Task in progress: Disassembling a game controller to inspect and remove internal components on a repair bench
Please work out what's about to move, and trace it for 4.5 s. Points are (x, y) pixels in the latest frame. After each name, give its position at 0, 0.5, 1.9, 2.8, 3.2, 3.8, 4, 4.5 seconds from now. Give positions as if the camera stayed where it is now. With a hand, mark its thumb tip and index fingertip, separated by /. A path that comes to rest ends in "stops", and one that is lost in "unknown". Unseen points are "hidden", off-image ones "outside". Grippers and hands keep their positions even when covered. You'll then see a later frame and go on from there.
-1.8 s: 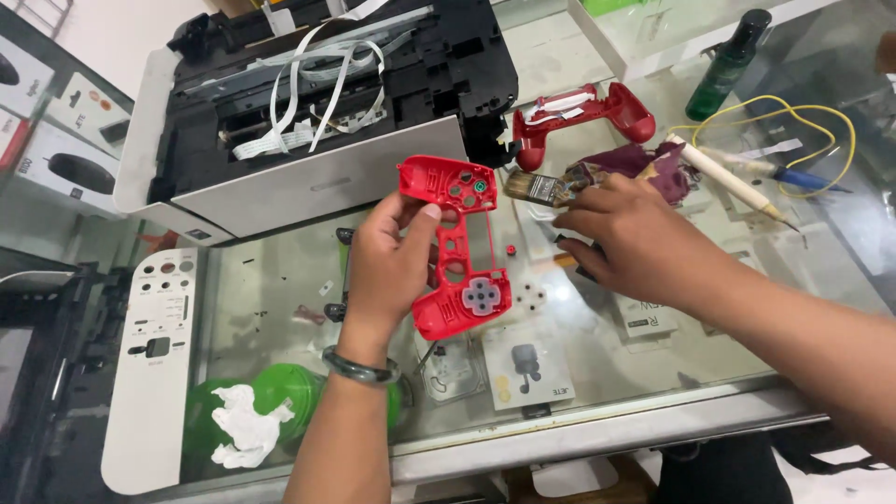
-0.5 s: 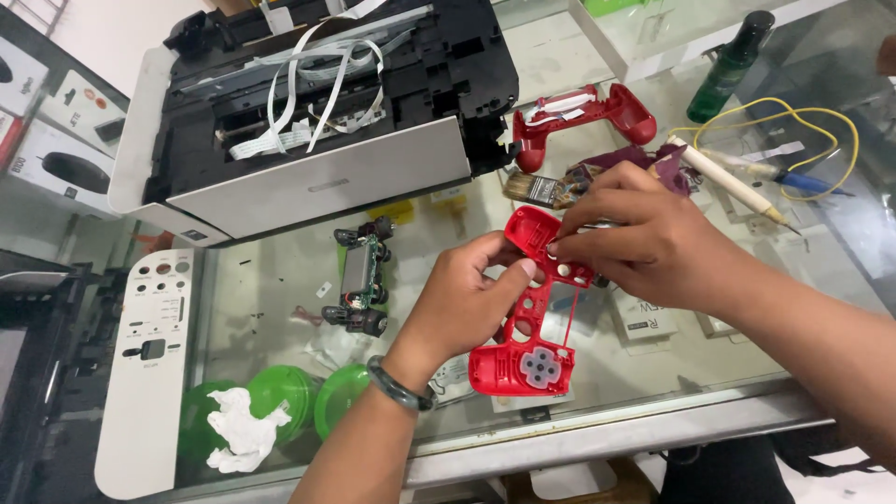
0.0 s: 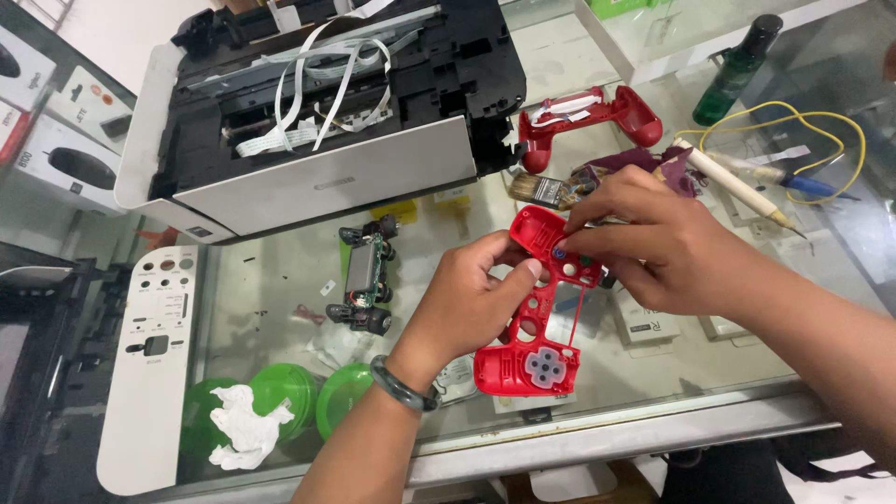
right hand: (612, 234)/(562, 250) (618, 234)/(561, 252) (595, 245)/(561, 246) (611, 243)/(566, 245) (585, 263)/(562, 248) (581, 259)/(566, 245) (589, 258)/(568, 246) (607, 252)/(563, 254)

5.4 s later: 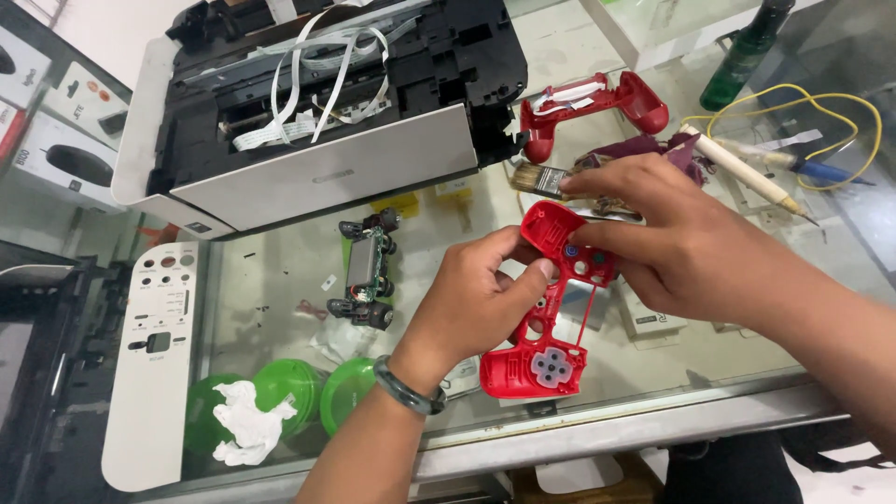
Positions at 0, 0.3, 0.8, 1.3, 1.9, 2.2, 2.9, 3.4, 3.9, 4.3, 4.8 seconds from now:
red controller front shell: (543, 302) (543, 301) (553, 301) (556, 271) (587, 293) (588, 294) (588, 295) (591, 299) (591, 300) (589, 298) (575, 290)
small blue controller button: (570, 251) (571, 251) (573, 247) (540, 213) (576, 237) (588, 231) (616, 215) (605, 224) (593, 232) (583, 239) (566, 230)
left hand: (544, 264)/(542, 271) (543, 265)/(551, 261) (549, 264)/(552, 263) (531, 239)/(529, 218) (571, 262)/(566, 234) (575, 266)/(568, 234) (575, 266)/(570, 238) (579, 270)/(577, 234) (580, 270)/(577, 235) (578, 266)/(575, 239) (556, 255)/(554, 224)
right hand: (612, 234)/(574, 233) (609, 240)/(573, 238) (638, 207)/(595, 208) (581, 225)/(581, 177) (573, 247)/(578, 222) (576, 247)/(577, 230) (616, 226)/(623, 200) (597, 243)/(588, 231) (596, 246)/(579, 233) (601, 243)/(577, 228) (651, 160)/(633, 156)

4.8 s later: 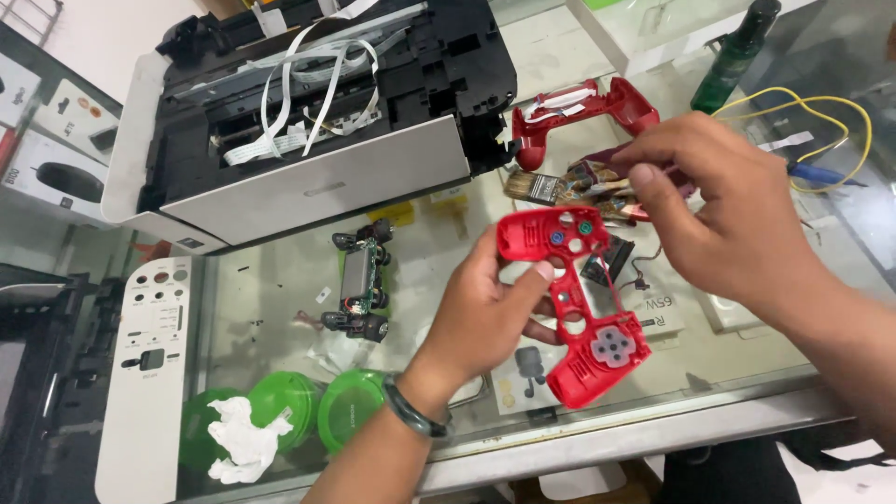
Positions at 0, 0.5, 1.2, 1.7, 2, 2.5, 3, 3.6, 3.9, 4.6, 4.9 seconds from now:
red controller front shell: (566, 298) (460, 253) (510, 283) (538, 300) (546, 306) (544, 303) (545, 304) (553, 305) (555, 307) (560, 280) (567, 267)
small blue controller button: (556, 238) (456, 193) (516, 219) (548, 240) (555, 247) (554, 243) (556, 242) (560, 244) (564, 247) (532, 228) (522, 227)
small red controller button: hidden hidden (575, 185) (561, 228) (560, 227) (568, 231) (570, 228) (575, 229) (579, 234) (535, 209) (518, 209)
left hand: (545, 263)/(543, 232) (437, 213)/(446, 198) (495, 241)/(504, 219) (528, 256)/(533, 246) (539, 260)/(544, 254) (534, 259)/(541, 255) (536, 260)/(543, 249) (544, 262)/(549, 249) (545, 264)/(551, 249) (539, 255)/(534, 231) (542, 254)/(522, 204)
right hand: (636, 168)/(619, 164) (531, 259)/(521, 258) (590, 198)/(579, 189) (591, 236)/(568, 235) (586, 235)/(564, 225) (623, 192)/(605, 185) (659, 150)/(626, 158) (639, 211)/(585, 227) (635, 214)/(584, 232) (595, 204)/(586, 192) (591, 236)/(569, 213)

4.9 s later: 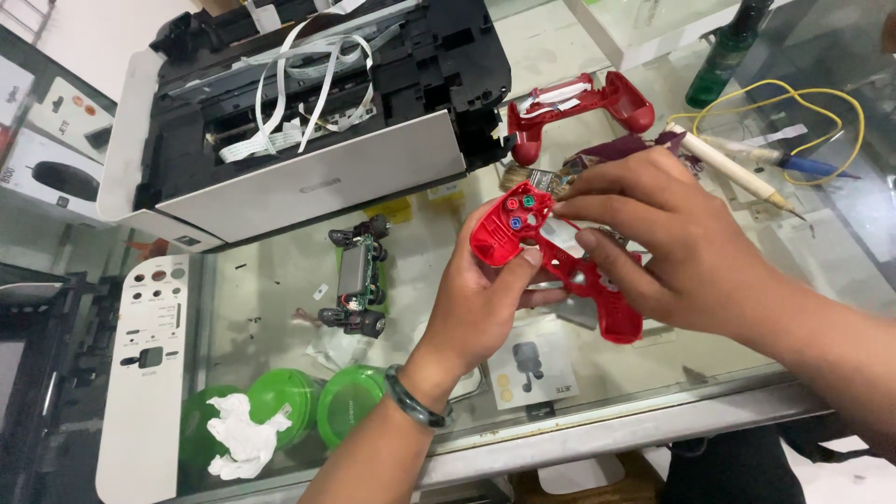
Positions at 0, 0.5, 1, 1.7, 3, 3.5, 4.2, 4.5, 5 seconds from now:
red controller front shell: (560, 262) (553, 236) (543, 225) (505, 210) (497, 225) (498, 222) (489, 238) (487, 250) (483, 275)
small blue controller button: (515, 223) (519, 233) (499, 239) (517, 284) hidden hidden (563, 267) (566, 276) (557, 274)
small red controller button: (511, 204) hidden hidden hidden hidden hidden (581, 287) (585, 299) hidden
left hand: (535, 249)/(516, 200) (559, 261)/(515, 187) (547, 253)/(492, 192) (438, 221)/(535, 207) (491, 243)/(511, 215) (494, 238)/(513, 213) (488, 270)/(528, 197) (502, 284)/(523, 218) (507, 309)/(517, 252)
right hand: (583, 231)/(560, 209) (537, 278)/(535, 222) (497, 324)/(514, 269) (593, 315)/(563, 302) (614, 250)/(607, 219) (616, 245)/(608, 214) (595, 294)/(579, 287) (609, 308)/(598, 292) (623, 289)/(583, 289)

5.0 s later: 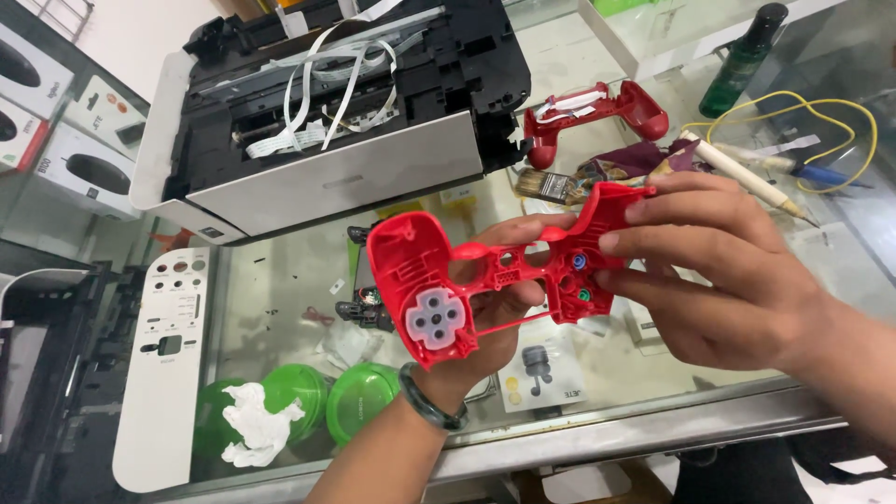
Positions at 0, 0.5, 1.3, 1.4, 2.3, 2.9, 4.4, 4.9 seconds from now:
red controller front shell: (505, 263) (509, 285) (490, 255) (474, 244) (519, 234) (518, 243) (530, 233) (530, 233)
small blue controller button: (578, 262) (569, 256) (554, 240) (542, 230) (578, 245) (567, 249) stops
left hand: (528, 294)/(539, 241) (535, 296)/(537, 245) (522, 276)/(510, 220) (508, 262)/(496, 204) (537, 274)/(523, 188) (435, 239)/(451, 223) (419, 240)/(444, 235) unknown
right hand: (641, 279)/(602, 279) (657, 276)/(596, 261) (646, 265)/(584, 251) (647, 256)/(598, 229) (606, 197)/(603, 198) (591, 211)/(592, 207) unknown

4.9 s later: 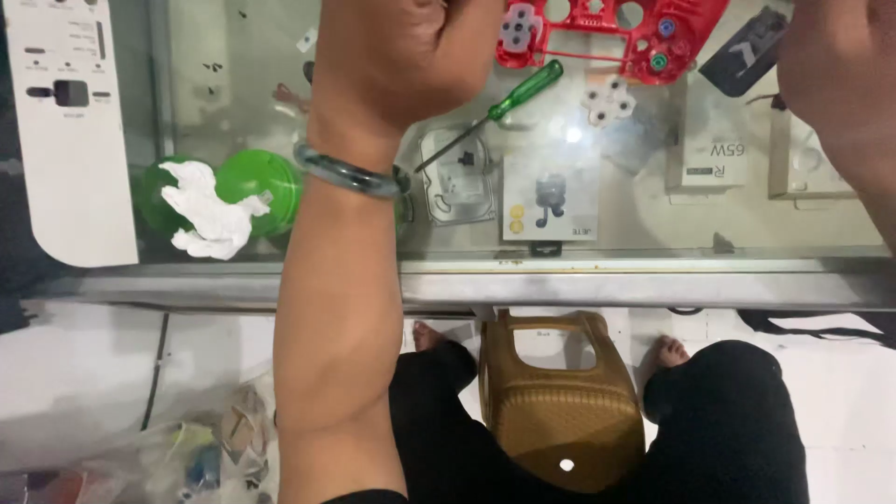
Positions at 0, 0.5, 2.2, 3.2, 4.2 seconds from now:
brown plastic stool: (563, 409) (563, 409) hidden (567, 399) (554, 365)

